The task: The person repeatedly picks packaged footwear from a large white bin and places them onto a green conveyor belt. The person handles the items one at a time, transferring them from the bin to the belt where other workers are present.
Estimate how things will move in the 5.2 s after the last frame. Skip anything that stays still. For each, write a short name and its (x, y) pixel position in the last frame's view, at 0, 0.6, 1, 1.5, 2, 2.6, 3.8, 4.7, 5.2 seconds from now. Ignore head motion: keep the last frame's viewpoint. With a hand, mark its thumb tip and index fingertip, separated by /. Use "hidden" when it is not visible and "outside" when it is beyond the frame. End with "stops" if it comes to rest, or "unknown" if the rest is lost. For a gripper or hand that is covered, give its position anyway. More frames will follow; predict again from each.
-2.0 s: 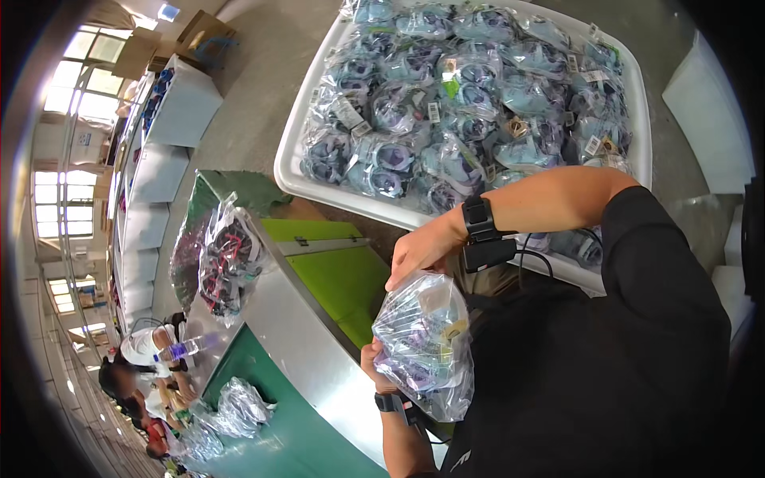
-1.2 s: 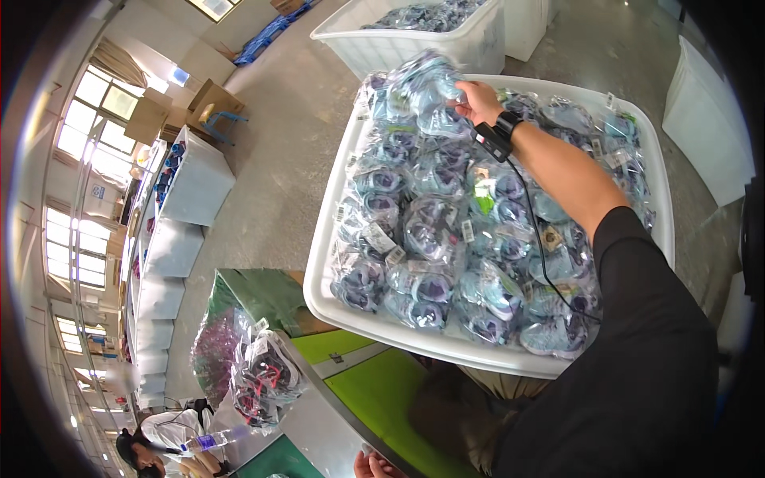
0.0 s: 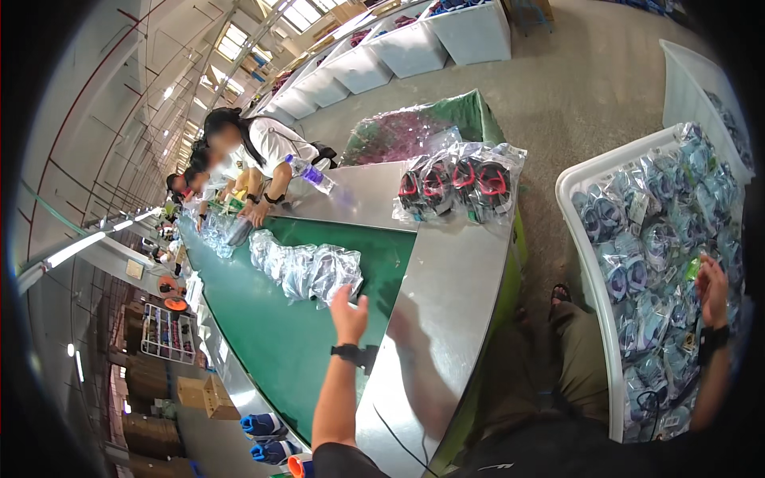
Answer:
bagged pair of light blue shoes: (336, 274) (362, 305) (365, 323) (435, 372) (483, 387) (510, 393) (650, 360) (738, 231) hidden
left hand: (362, 298)/(350, 287) (344, 322)/(363, 313) (335, 316)/(359, 302) (408, 367)/(400, 348) (443, 372)/(448, 354) (454, 378)/(466, 361) (507, 364)/(507, 345) (439, 353)/(433, 348) (436, 355)/(431, 350)
right hand: (707, 264)/(704, 258) (681, 291)/(676, 287) (677, 316)/(670, 310) (627, 337)/(619, 333) (491, 374)/(497, 351) (522, 357)/(514, 352) (632, 328)/(630, 340) (737, 239)/(727, 242) unknown

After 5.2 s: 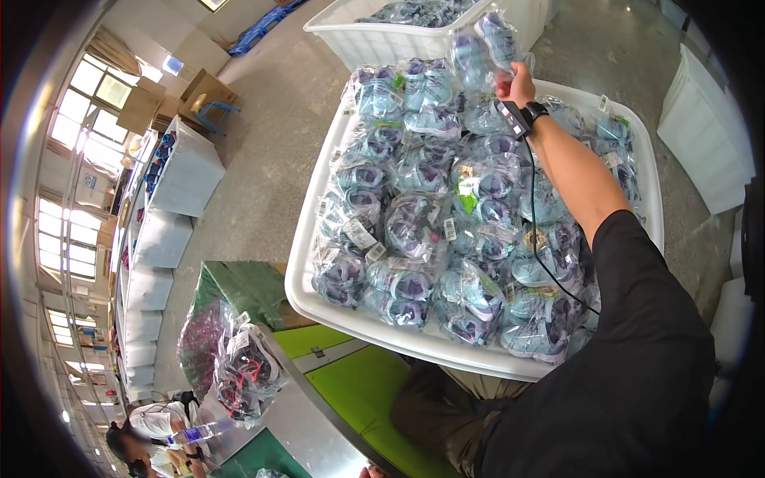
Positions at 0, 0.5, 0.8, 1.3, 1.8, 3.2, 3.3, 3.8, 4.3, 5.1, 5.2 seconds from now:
bagged pair of light blue shoes: (484, 50) (486, 84) stops
left hand: (371, 471)/(367, 469) (372, 470)/(369, 468) (375, 465)/(375, 461) outside outside outside/(368, 477) outside/(372, 472) outside/(387, 452) outside/(385, 454) outside/(416, 448) outside/(418, 452)
right hand: (512, 63)/(502, 72) (494, 100)/(486, 106) (497, 102)/(491, 117) (490, 211)/(488, 221) (496, 247)/(495, 255) (438, 402)/(437, 405) (431, 408)/(429, 410) (409, 436)/(412, 438) (416, 424)/(418, 427) (417, 442)/(444, 445) (422, 449)/(438, 442)

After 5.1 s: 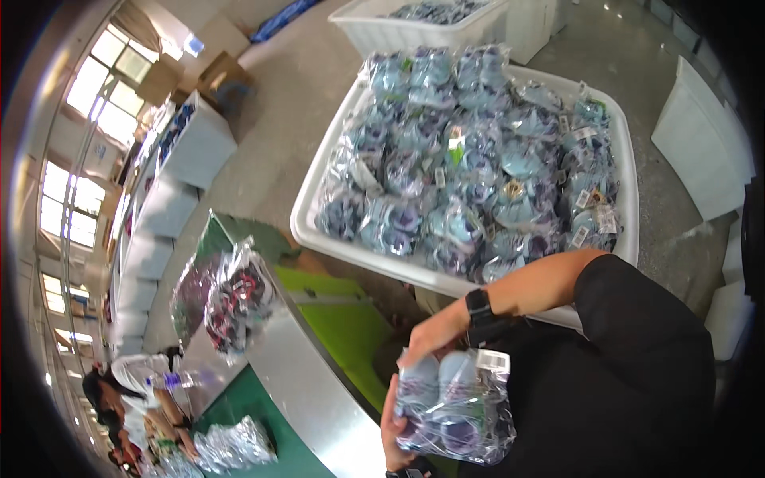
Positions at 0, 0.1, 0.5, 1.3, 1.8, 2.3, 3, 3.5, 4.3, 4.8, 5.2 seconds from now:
bagged pair of light blue shoes: (455, 404) (457, 396) (397, 13) hidden hidden hidden hidden hidden hidden hidden hidden
bagged pair of light blue shoes: (251, 443) (251, 443) (251, 443) (251, 443) (266, 425) (273, 426) (299, 423) (322, 416) (431, 398) (459, 199) (530, 76)
left hand: (402, 416)/(397, 377) (401, 407)/(398, 377) (371, 414)/(366, 396) (317, 434)/(317, 422) (263, 436)/(249, 443) (287, 434)/(286, 438) (299, 442)/(291, 449) (325, 446)/(310, 423) (394, 418)/(379, 369) (373, 388)/(359, 368) (361, 398)/(348, 384)
right hand: (398, 365)/(425, 377) (402, 368)/(419, 372) (466, 4)/(446, 13) (431, 214)/(429, 225) (461, 224)/(460, 231) (446, 249)/(445, 256) (428, 287)/(425, 294) (426, 299)/(424, 305) (393, 333)/(400, 337) (479, 140)/(474, 153) (546, 84)/(543, 93)

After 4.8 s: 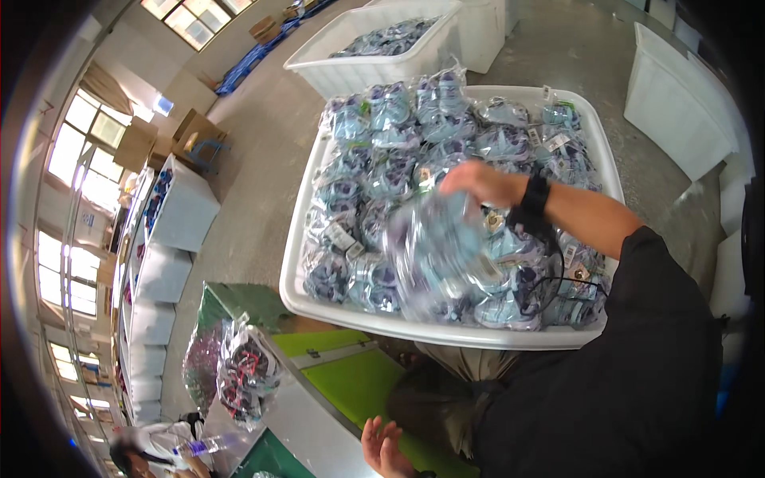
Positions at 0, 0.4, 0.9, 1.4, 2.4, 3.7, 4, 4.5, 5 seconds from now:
bagged pair of light blue shoes: (436, 251) (491, 92) stops
bagged pair of light blue shoes: hidden hidden hidden hidden (294, 477) (359, 457) (454, 419) (517, 141) (552, 102)
left hand: (386, 440)/(369, 423) (378, 447)/(363, 436) (382, 449)/(367, 439) (346, 468)/(335, 459) outside (355, 475)/(340, 462) (415, 431)/(404, 414) (384, 416)/(371, 408) (374, 436)/(365, 430)
right hand: (446, 187)/(444, 199) (509, 98)/(508, 107) (510, 111)/(514, 122) (452, 206)/(448, 208) (438, 321)/(439, 319) (421, 368)/(418, 366) (421, 406)/(428, 398) (550, 120)/(541, 128) (564, 118)/(564, 126)

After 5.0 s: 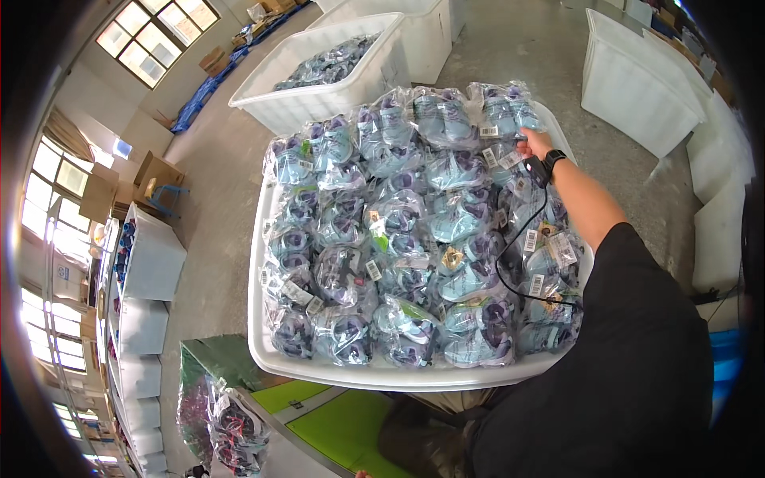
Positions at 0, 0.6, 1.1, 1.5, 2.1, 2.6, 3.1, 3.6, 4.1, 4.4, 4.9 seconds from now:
left hand: (368, 477)/(359, 474) outside/(362, 476) (375, 476)/(366, 473) (377, 476)/(369, 473) (378, 477)/(369, 473) (378, 477)/(372, 472) (378, 474)/(369, 470) outside outside outside outside
right hand: (520, 126)/(521, 134) (474, 133)/(477, 139) (457, 123)/(457, 133) (473, 122)/(471, 133) (397, 125)/(396, 139) (403, 132)/(400, 144) (336, 258)/(341, 267) (384, 400)/(381, 394) (385, 396)/(387, 394) stops

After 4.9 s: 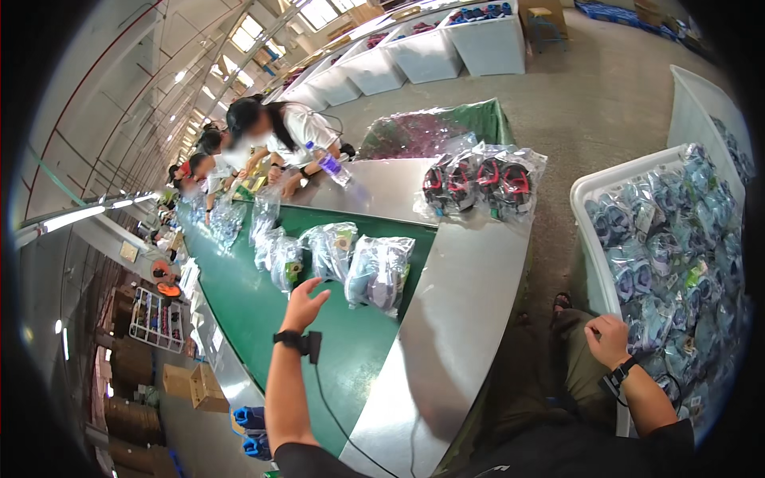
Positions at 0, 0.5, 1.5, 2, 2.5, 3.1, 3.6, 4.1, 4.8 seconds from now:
bagged pair of light blue shoes: (379, 272) (382, 269) (476, 334) (519, 361) (542, 388) (566, 385) (560, 379) (558, 373) (555, 378)
left hand: (328, 293)/(319, 279) (371, 289)/(347, 281) (423, 358)/(436, 336) (453, 376)/(469, 345) (469, 388)/(485, 348) (485, 384)/(501, 344) (476, 380)/(498, 352) (481, 381)/(502, 352) (471, 386)/(485, 360)
right hand: (590, 330)/(593, 331) (589, 329)/(592, 330) (586, 341)/(585, 336) (596, 331)/(593, 324) (603, 315)/(589, 320) (597, 309)/(577, 327) (598, 311)/(580, 327) (594, 308)/(577, 316) (593, 330)/(574, 325)

